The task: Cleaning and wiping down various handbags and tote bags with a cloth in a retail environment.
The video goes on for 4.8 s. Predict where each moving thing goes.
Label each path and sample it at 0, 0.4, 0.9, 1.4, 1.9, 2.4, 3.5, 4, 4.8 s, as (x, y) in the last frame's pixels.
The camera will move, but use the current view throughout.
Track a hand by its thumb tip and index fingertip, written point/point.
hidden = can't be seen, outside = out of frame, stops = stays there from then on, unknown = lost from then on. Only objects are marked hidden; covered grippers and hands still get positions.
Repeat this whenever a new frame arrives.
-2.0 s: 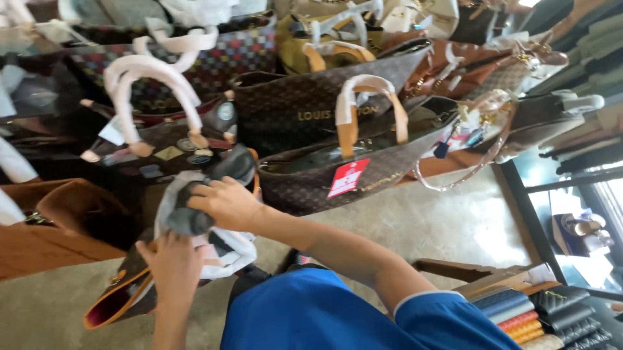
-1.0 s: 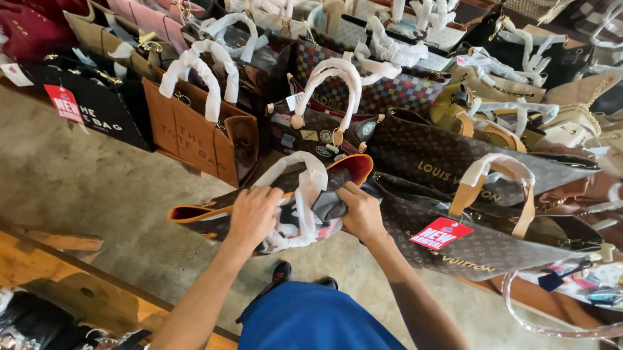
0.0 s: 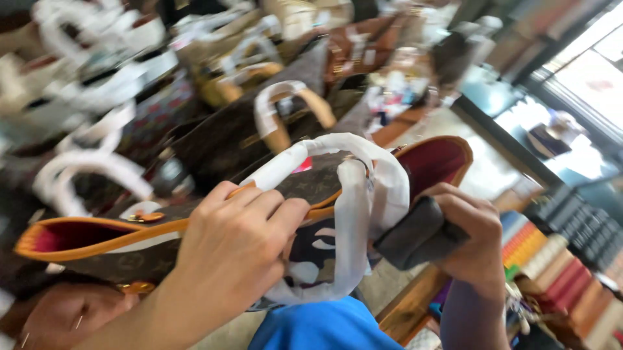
brown monogram tote with orange trim: (287, 233) (450, 144) (552, 88) (607, 48) (622, 26) (561, 10) outside outside (437, 9)
dark grey cleaning cloth: (417, 236) (541, 159) (618, 101) outside outside (595, 2) outside outside (443, 36)
left hand: (283, 239)/(293, 218) (448, 142)/(462, 129) (551, 77)/(569, 68) (616, 37)/outside (617, 19)/outside (550, 4)/(556, 1) (443, 6)/outside outside (444, 32)/(429, 46)
right hand: (412, 229)/(423, 211) (531, 161)/(545, 142) (612, 107)/outside outside outside (598, 8)/outside outside outside outside

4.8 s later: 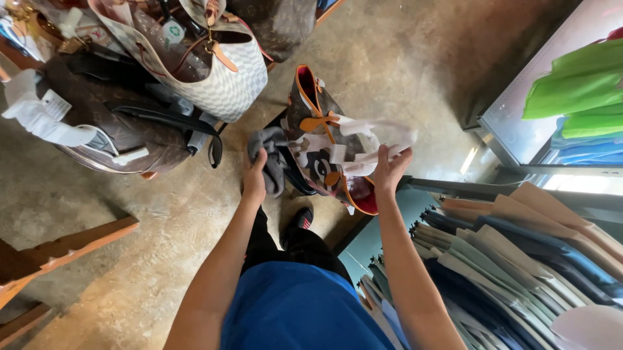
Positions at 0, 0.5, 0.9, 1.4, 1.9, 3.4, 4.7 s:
brown monogram tote with orange trim: (326, 146) (325, 130) (329, 133) (323, 137) (328, 127) (308, 136) (315, 158)
dark grey cleaning cloth: (270, 157) (325, 161) (305, 131) (303, 95) (320, 82) (284, 105) (296, 104)
left hand: (260, 150)/(255, 139) (324, 167)/(317, 147) (304, 149)/(305, 150) (309, 126)/(306, 119) (324, 104)/(318, 83) (291, 116)/(289, 112) (297, 107)/(294, 95)
right hand: (385, 145)/(397, 144) (358, 168)/(362, 170) (334, 183)/(355, 178) (341, 187)/(344, 185) (335, 184)/(347, 185) (373, 142)/(385, 137) (330, 140)/(332, 131)

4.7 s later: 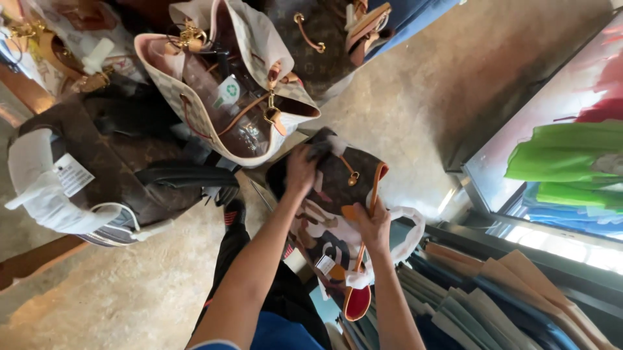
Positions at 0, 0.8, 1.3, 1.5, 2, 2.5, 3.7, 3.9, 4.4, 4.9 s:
brown monogram tote with orange trim: (333, 214) (339, 175) (339, 177) (346, 170) (352, 176) (368, 186) (351, 186) (355, 184) (375, 178) (388, 186)
dark grey cleaning cloth: (317, 151) (303, 173) (298, 171) (326, 179) (309, 190) (333, 201) (319, 253) (343, 239) (367, 252) (357, 239)
left hand: (319, 154)/(317, 141) (309, 175)/(306, 171) (301, 178)/(296, 170) (329, 187)/(328, 177) (309, 192)/(305, 184) (335, 212)/(331, 203) (311, 232)/(309, 225) (344, 247)/(335, 237) (374, 226)/(388, 217) (370, 177)/(378, 167)
right hand: (357, 204)/(359, 194) (363, 148)/(368, 138) (340, 226)/(351, 222) (326, 253)/(347, 236) (355, 230)/(370, 233) (359, 203)/(373, 210) (347, 233)/(353, 220) (355, 247)/(345, 235) (376, 251)/(372, 242) (364, 240)/(362, 230)

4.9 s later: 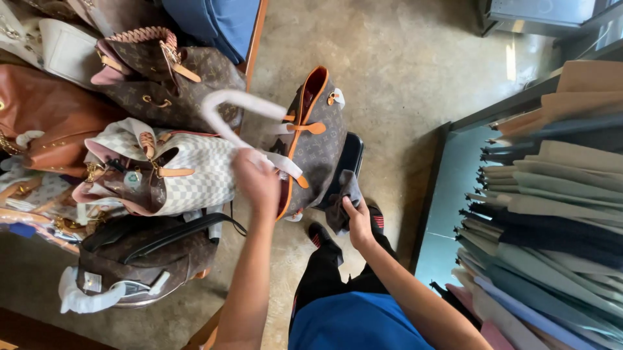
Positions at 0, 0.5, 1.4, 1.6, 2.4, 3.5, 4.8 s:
brown monogram tote with orange trim: (311, 144) (300, 144) (321, 163) (323, 165) (327, 164) (322, 165) (314, 172)
dark grey cleaning cloth: (343, 199) (346, 206) (347, 171) (356, 150) (369, 136) (334, 137) (338, 202)
left hand: (261, 158)/(255, 148) (320, 145)/(290, 139) (310, 164)/(306, 139) (321, 173)/(314, 171) (322, 176)/(320, 176) (323, 178)/(319, 170) (344, 218)/(328, 200)
right hand: (345, 196)/(345, 188) (350, 204)/(350, 197) (339, 190)/(350, 176) (332, 165)/(351, 150) (367, 145)/(369, 140) (335, 163)/(342, 146) (351, 200)/(344, 198)

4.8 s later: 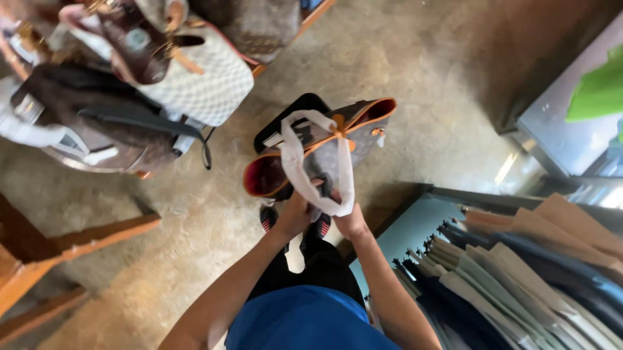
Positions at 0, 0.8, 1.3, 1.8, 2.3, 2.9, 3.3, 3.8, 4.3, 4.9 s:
brown monogram tote with orange trim: (321, 151) (298, 150) (296, 144) (308, 158) (326, 155) (302, 160) (322, 161) (305, 170) (302, 173) (302, 197)
dark grey cleaning cloth: (322, 190) (206, 195) (243, 190) (266, 168) (256, 174) (240, 185) (278, 172) (294, 153) (293, 132) (307, 161)
left hand: (321, 206)/(318, 182) (199, 190)/(198, 185) (239, 184)/(234, 180) (264, 160)/(265, 155) (299, 152)/(298, 143) (236, 173)/(232, 167) (300, 200)/(289, 185) (289, 165)/(291, 150) (273, 146)/(276, 128) (300, 179)/(296, 160)
right hand: (332, 195)/(327, 190) (273, 180)/(279, 176) (294, 145)/(299, 139) (296, 167)/(303, 167) (296, 124)/(303, 128) (251, 189)/(250, 172) (339, 177)/(336, 178) (336, 158)/(345, 135) (324, 157)/(320, 113) (306, 180)/(297, 142)

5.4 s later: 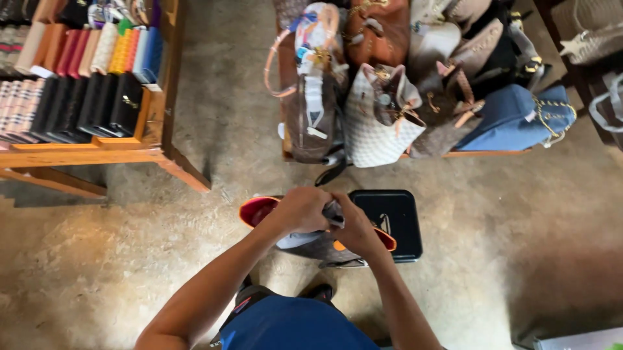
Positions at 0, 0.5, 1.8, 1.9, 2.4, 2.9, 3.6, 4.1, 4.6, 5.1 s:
brown monogram tote with orange trim: (316, 238) (173, 204) outside outside outside outside outside outside outside outside
dark grey cleaning cloth: (333, 212) (206, 162) outside outside outside outside outside outside outside outside
left hand: (326, 226)/(328, 209) (207, 178)/(204, 164) outside outside outside outside outside outside outside outside
right hand: (330, 227)/(330, 193) (205, 177)/(202, 152) outside outside outside outside outside outside outside outside

